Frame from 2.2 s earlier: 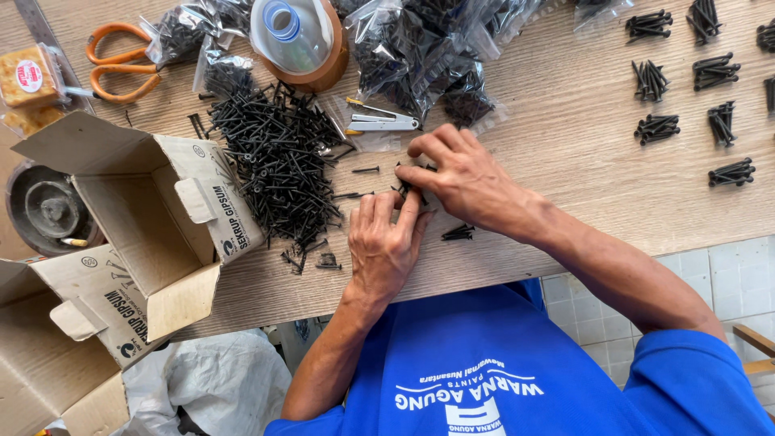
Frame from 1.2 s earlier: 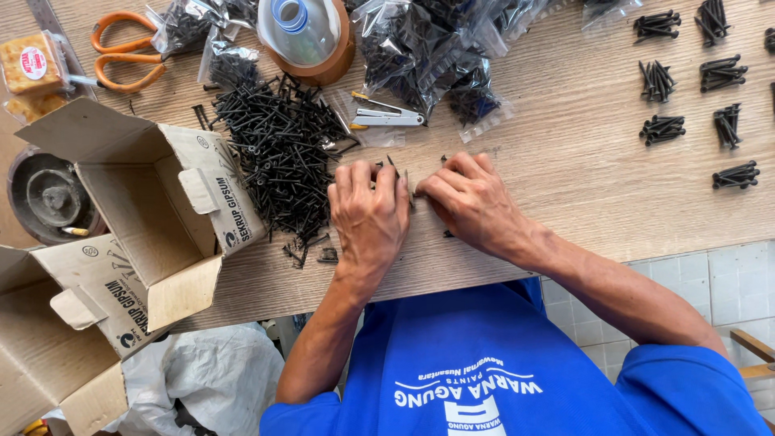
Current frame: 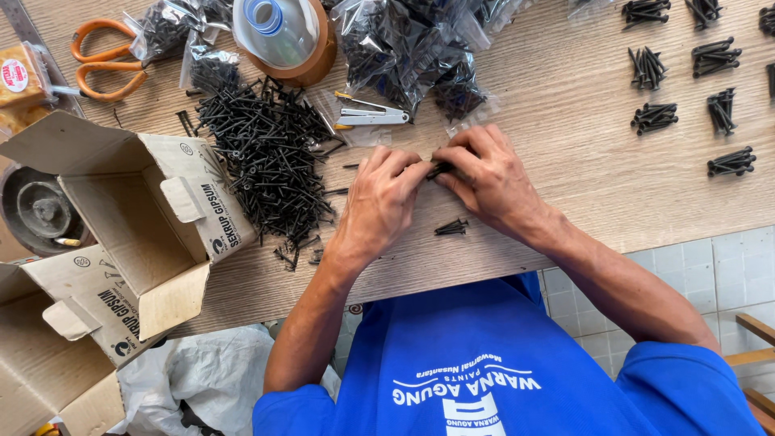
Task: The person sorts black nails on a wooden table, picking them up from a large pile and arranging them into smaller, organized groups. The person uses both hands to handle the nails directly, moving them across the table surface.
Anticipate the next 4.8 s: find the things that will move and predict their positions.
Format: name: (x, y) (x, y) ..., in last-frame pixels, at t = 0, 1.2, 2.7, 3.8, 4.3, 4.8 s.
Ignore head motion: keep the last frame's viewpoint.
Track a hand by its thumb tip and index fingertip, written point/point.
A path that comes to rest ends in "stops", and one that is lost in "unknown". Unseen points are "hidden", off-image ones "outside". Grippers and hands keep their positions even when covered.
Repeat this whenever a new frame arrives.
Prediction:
small bunch of black nails: (438, 170) (449, 221) (661, 165) stops
small bunch of black nails: hidden (382, 199) (382, 199) (375, 200) (393, 203) (403, 207)
left hand: (418, 178)/(430, 172) (444, 235)/(447, 213) (604, 220)/(630, 181) (367, 217)/(359, 208) (393, 212)/(385, 196) (405, 220)/(388, 196)
right hand: (438, 174)/(437, 156) (456, 228)/(449, 212) (689, 172)/(685, 157) (392, 200)/(390, 186) (440, 191)/(446, 186) (442, 195)/(441, 185)

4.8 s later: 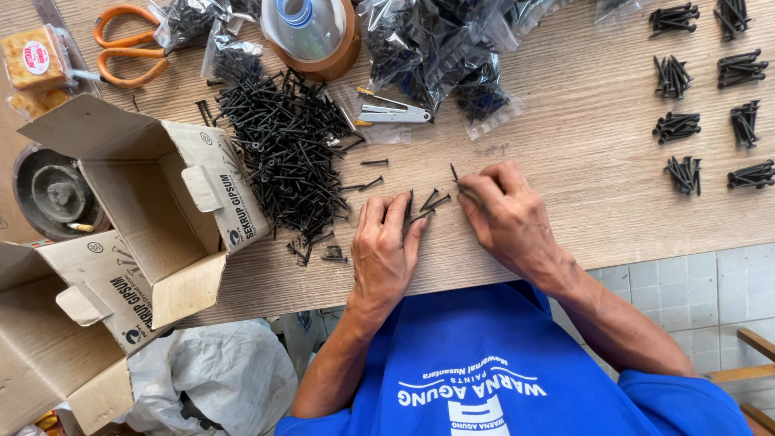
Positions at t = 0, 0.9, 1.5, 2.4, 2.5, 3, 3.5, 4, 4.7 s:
small bunch of black nails: (423, 206) (416, 210) (425, 226) (389, 241) (391, 241) (409, 240) (413, 240) (402, 235) (508, 176)
left hand: (424, 218)/(408, 194) (419, 218)/(417, 205) (427, 232)/(427, 221) (412, 244)/(411, 241) (412, 243)/(410, 242) (413, 245)/(416, 236) (415, 245)/(418, 234) (408, 241)/(397, 207) (489, 215)/(504, 177)
right hand: (462, 195)/(462, 185) (470, 177)/(467, 177) (437, 191)/(449, 183) (355, 182)/(366, 183) (343, 181)/(354, 185) (387, 166)/(396, 166) (410, 160)/(422, 159) (415, 233)/(411, 230) (508, 188)/(511, 182)

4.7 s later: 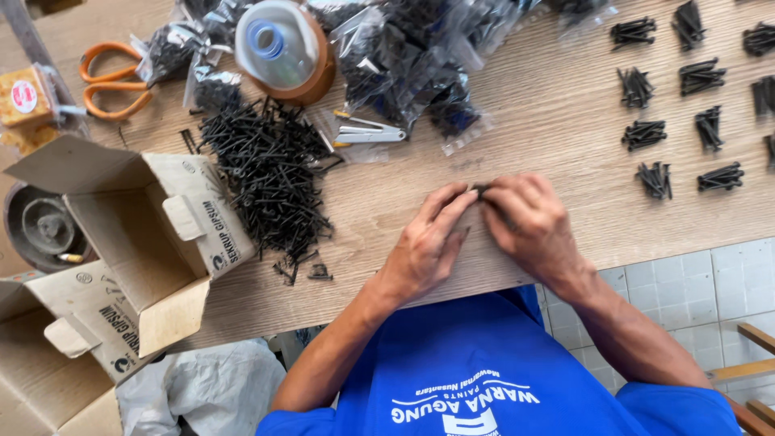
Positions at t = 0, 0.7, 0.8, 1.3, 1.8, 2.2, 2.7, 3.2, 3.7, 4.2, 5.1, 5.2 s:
small bunch of black nails: (480, 191) (572, 75) stops
small bunch of black nails: hidden hidden hidden hidden hidden hidden (385, 199) (422, 190) (442, 173) (442, 177) (452, 169) (453, 171)
left hand: (465, 230)/(475, 193) (541, 127)/(563, 86) (541, 128)/(564, 84) (525, 168)/(531, 153) (315, 261)/(275, 237) (328, 253)/(292, 213) (365, 240)/(344, 199) (402, 229)/(388, 191) (429, 215)/(415, 179) (416, 211)/(406, 196) (417, 219)/(408, 202) (418, 221)/(408, 202)
right hand: (482, 202)/(484, 196) (598, 66)/(587, 62) (602, 66)/(592, 57) (552, 112)/(546, 103) (348, 238)/(328, 217) (338, 239)/(318, 228) (402, 212)/(399, 207) (444, 193)/(440, 186) (459, 180)/(455, 176) (470, 177)/(461, 184) (452, 172)/(452, 160) (451, 175)/(451, 160)

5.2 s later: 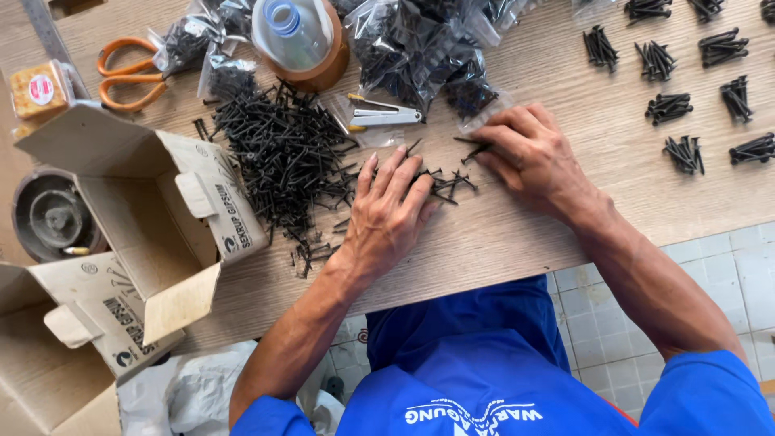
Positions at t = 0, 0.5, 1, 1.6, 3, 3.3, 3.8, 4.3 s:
small bunch of black nails: (475, 148) (495, 161) (495, 163) (495, 165) (499, 171) (518, 157) stops
left hand: (439, 200)/(428, 180) (441, 200)/(439, 186) (436, 202)/(439, 202) (435, 205)/(434, 203) (434, 206)/(430, 202) (426, 204)/(429, 195) (432, 212)/(415, 194) (423, 218)/(410, 196)
right hand: (473, 153)/(473, 136) (495, 164)/(500, 155) (464, 188)/(477, 185) (495, 199)/(507, 192) (500, 178)/(499, 160) (521, 165)/(521, 151) (454, 207)/(449, 188) (461, 206)/(460, 202)

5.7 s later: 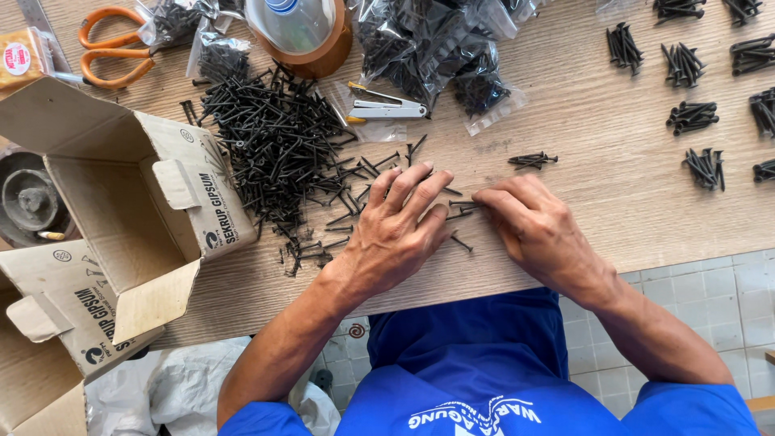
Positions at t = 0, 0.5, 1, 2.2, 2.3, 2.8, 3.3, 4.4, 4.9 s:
small bunch of black nails: (532, 160) (532, 160) (532, 160) (532, 160) (532, 160) (532, 160) (529, 162) (622, 118) (624, 118)
left hand: (448, 223)/(437, 215) (457, 234)/(444, 222) (452, 232)/(445, 218) (440, 237)/(429, 210) (438, 238)/(429, 212) (431, 229)/(417, 232) (431, 236)/(432, 227) (584, 172)/(604, 135) (591, 168)/(606, 136)
right hand: (486, 204)/(478, 199) (468, 208)/(462, 199) (468, 200)/(454, 202) (459, 242)/(461, 195) (461, 236)/(459, 199) (451, 230)/(450, 212) (522, 197)/(526, 183) (631, 107)/(635, 111) (668, 98)/(656, 104)

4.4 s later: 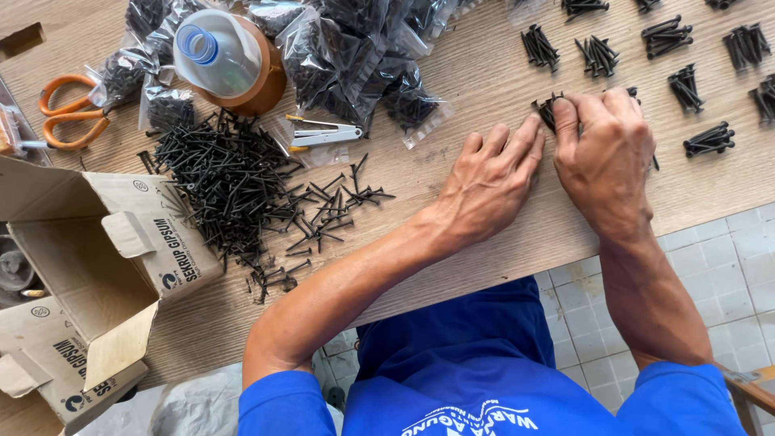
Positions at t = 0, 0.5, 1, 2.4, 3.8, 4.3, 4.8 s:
small bunch of black nails: (361, 195) (361, 195) (361, 195) (421, 194) (417, 209) stops
left hand: (526, 168)/(539, 131) (532, 163)/(541, 131) (471, 215)/(483, 201) (388, 211)/(385, 219) (402, 227)/(407, 228) (406, 232)/(411, 231) (407, 238)/(414, 233)
right hand: (559, 101)/(567, 103) (587, 89)/(581, 95) (488, 163)/(485, 154) (443, 192)/(432, 177) (437, 210)/(431, 206) (434, 201)/(428, 198) (431, 202)/(425, 185)

